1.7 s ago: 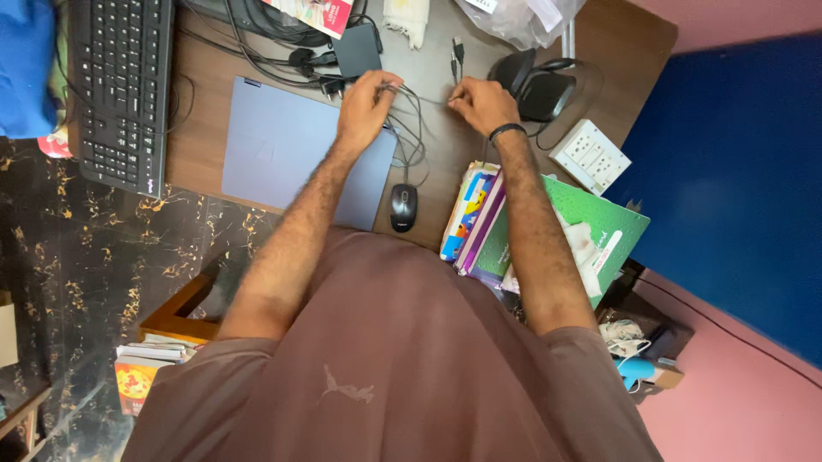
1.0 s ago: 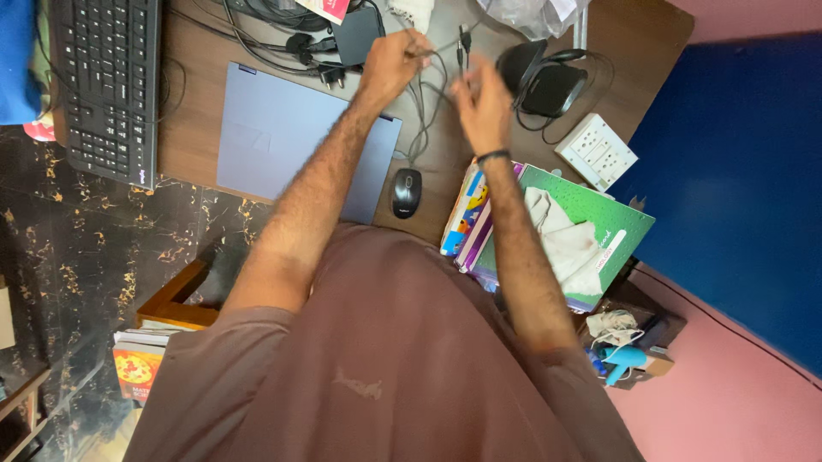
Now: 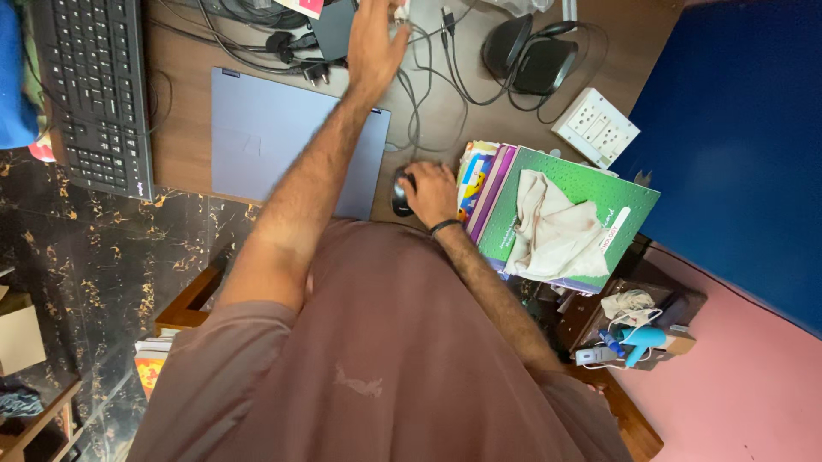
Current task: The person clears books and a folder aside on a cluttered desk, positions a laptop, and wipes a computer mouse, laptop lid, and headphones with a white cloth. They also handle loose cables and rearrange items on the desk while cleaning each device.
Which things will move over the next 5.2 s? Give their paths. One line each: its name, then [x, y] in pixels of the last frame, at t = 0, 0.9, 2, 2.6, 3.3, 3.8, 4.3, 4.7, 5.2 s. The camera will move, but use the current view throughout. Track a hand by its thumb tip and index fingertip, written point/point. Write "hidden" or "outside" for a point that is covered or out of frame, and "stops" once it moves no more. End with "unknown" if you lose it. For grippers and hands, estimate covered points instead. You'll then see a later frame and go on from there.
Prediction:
thin black mouse cable: [415, 78] [404, 76] [404, 76] [386, 63] [400, 94] stops
right hand: [397, 174]/[406, 161] [433, 99]/[442, 44] [419, 187]/[425, 161] [444, 197]/[446, 181] [439, 194]/[439, 182] [425, 198]/[427, 184] [358, 193]/[368, 181] [361, 201]/[377, 196] [364, 205]/[378, 197]

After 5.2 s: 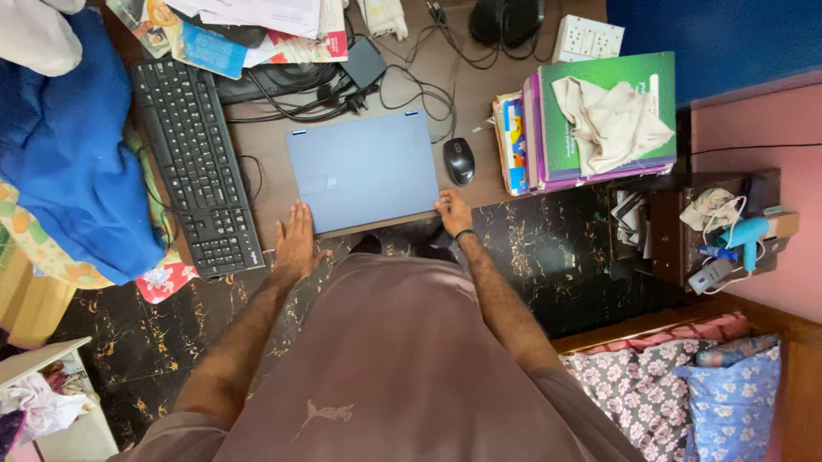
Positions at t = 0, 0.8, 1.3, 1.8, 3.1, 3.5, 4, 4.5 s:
stack of books with green cover: [588, 123] [588, 123] [588, 123] [588, 123] [581, 124] [575, 122] [562, 125] [575, 127]
white cloth: [608, 123] [608, 123] [608, 123] [608, 123] [648, 135] [635, 127] [616, 135] [635, 126]
left hand: [334, 253]/[303, 200] [404, 244]/[371, 209] [462, 190]/[448, 138] [455, 197]/[452, 147] [546, 148]/[507, 135] [537, 143]/[520, 134] [520, 150]/[499, 145] [541, 155]/[510, 142]
right hand: [426, 192]/[434, 182] [528, 264]/[528, 255] [541, 241]/[540, 229] [559, 227]/[556, 215] [647, 122]/[645, 108] [630, 115]/[619, 105] [607, 125]/[611, 106] [629, 118]/[619, 109]

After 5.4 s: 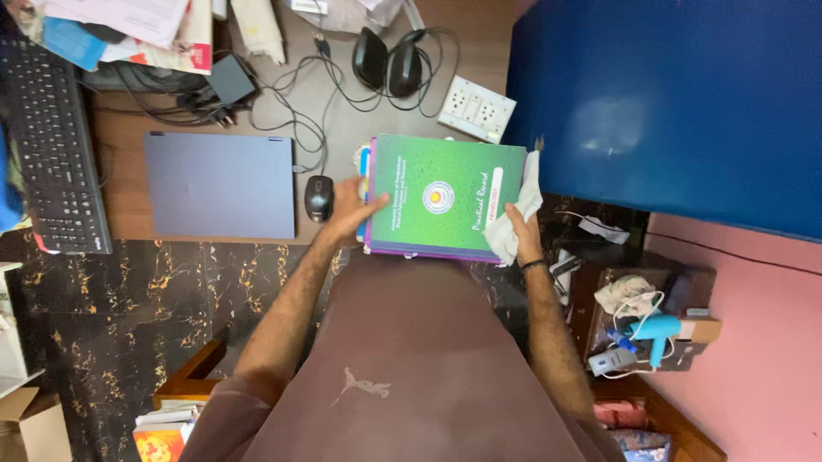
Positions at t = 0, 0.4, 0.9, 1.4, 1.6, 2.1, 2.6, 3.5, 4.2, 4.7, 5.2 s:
white cloth: [516, 216] [525, 203] [526, 200] [475, 198] [475, 202] [480, 190] [458, 154] [477, 66] stops
small black speaker: [370, 59] [370, 59] [370, 59] [371, 54] [373, 52] [360, 52] [353, 59] [355, 66] [419, 192] [415, 219] [416, 219]
small black speaker: [405, 69] [405, 69] [405, 69] [405, 69] [405, 69] [405, 69] [405, 69] [407, 72] [481, 210] [475, 224] [475, 225]
black speaker cable: [362, 104] [362, 104] [362, 104] [362, 104] [362, 104] [362, 104] [362, 104] [362, 104] [362, 104] [362, 104] [430, 106]
left hand: [389, 204]/[367, 180] [382, 190]/[358, 167] [379, 189]/[354, 169] [393, 65]/[341, 31] [392, 57]/[354, 25] [360, 56]/[341, 32] [350, 62]/[330, 44] [353, 77]/[339, 46] [415, 205]/[427, 174] [408, 239]/[423, 202] [430, 115]/[430, 98]
right hand: [511, 207]/[513, 193] [522, 197]/[509, 187] [524, 194]/[511, 186] [481, 226]/[479, 192] [461, 223]/[467, 192] [467, 202]/[474, 184] [461, 155]/[447, 139] [419, 67]/[425, 58] [494, 220]/[486, 197] [483, 233]/[479, 207] [456, 130]/[448, 108]

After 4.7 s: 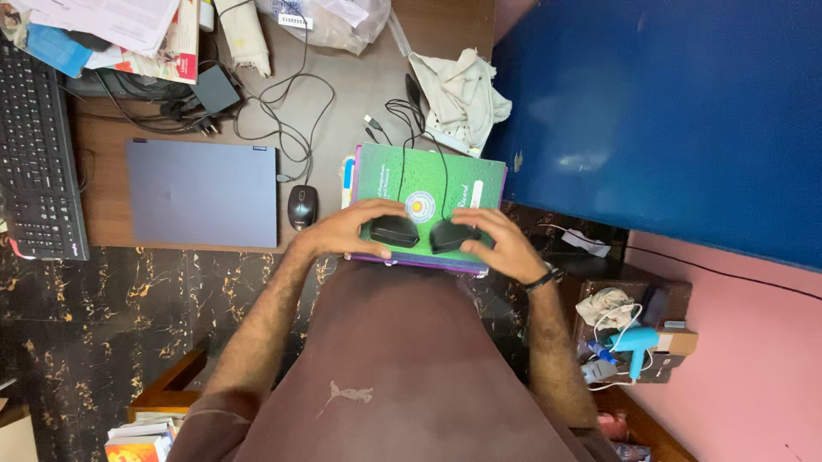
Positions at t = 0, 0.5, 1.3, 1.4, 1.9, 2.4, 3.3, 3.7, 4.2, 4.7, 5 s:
black speaker cable: [408, 118] [412, 117] [404, 89] [405, 85] [414, 118] [434, 123] [458, 131] [433, 85] [472, 103] [450, 118] [444, 99]
left hand: [388, 250]/[403, 214] [413, 130]/[413, 113] [355, 50]/[360, 24] [346, 39]/[356, 15] [374, 105]/[376, 95] [401, 107]/[400, 105] [452, 156]/[451, 138] [441, 81]/[436, 95] [453, 135]/[457, 143] [430, 77]/[445, 60] [430, 104]/[430, 111]
right hand: [461, 245]/[457, 220] [437, 145]/[429, 124] [465, 113]/[465, 79] [473, 118]/[470, 82] [470, 130]/[463, 100] [492, 118]/[487, 87] [478, 108]/[479, 90] [438, 141]/[439, 118] [498, 85]/[481, 80] [471, 98]/[457, 96] [473, 93]/[465, 79]

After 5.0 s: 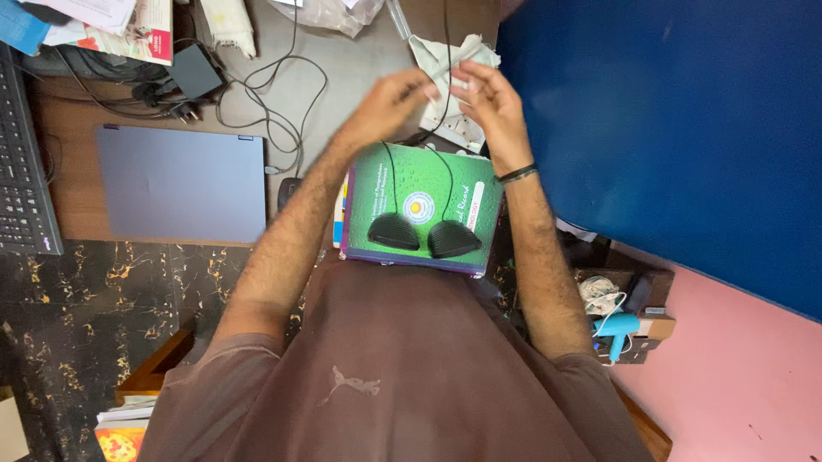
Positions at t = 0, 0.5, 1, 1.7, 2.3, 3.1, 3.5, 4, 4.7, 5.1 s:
white cloth: [452, 71] [452, 71] [461, 93] outside outside outside outside outside outside outside
black speaker cable: [446, 90] [384, 81] [398, 84] [398, 84] [398, 84] [398, 84] [398, 84] [398, 84] hidden hidden
left hand: [431, 96]/[431, 102] [352, 108]/[357, 96] [349, 137]/[345, 110] [484, 170]/[506, 140] [533, 275]/[571, 260] [531, 349]/[592, 303] [467, 345]/[508, 304] [445, 357]/[464, 311] [437, 342]/[434, 320] [444, 395]/[438, 341]
right hand: [478, 87]/[470, 70] [465, 136]/[466, 112] [474, 118]/[491, 100] [595, 233]/[593, 190] [637, 332]/[628, 296] [708, 333]/[667, 260] [708, 344]/[643, 251] [513, 329]/[481, 282] [489, 361]/[500, 332] [512, 362]/[536, 320]

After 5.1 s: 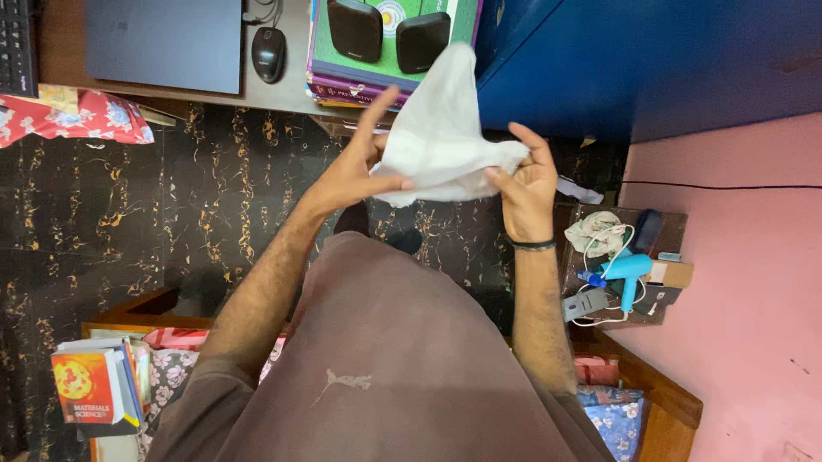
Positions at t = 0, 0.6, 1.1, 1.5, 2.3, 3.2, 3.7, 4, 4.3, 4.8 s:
white cloth: [443, 141] [449, 183] [443, 169] [456, 177] [433, 178] [452, 172] [448, 178] [451, 185] [472, 187] [435, 205]
left hand: [407, 185]/[399, 104] [409, 173]/[421, 143] [419, 176]/[418, 134] [418, 168]/[415, 138] [421, 182]/[411, 112] [412, 165]/[414, 154] [408, 163]/[407, 152] [412, 164]/[409, 152] [430, 234]/[433, 170] [425, 193]/[431, 174]
right hand: [488, 171]/[513, 124] [476, 199]/[482, 168] [493, 184]/[494, 179] [504, 175]/[497, 178] [464, 196]/[463, 177] [485, 183]/[525, 147] [489, 179]/[493, 178] [492, 176]/[496, 177] [530, 166]/[510, 150] [488, 191]/[482, 160]

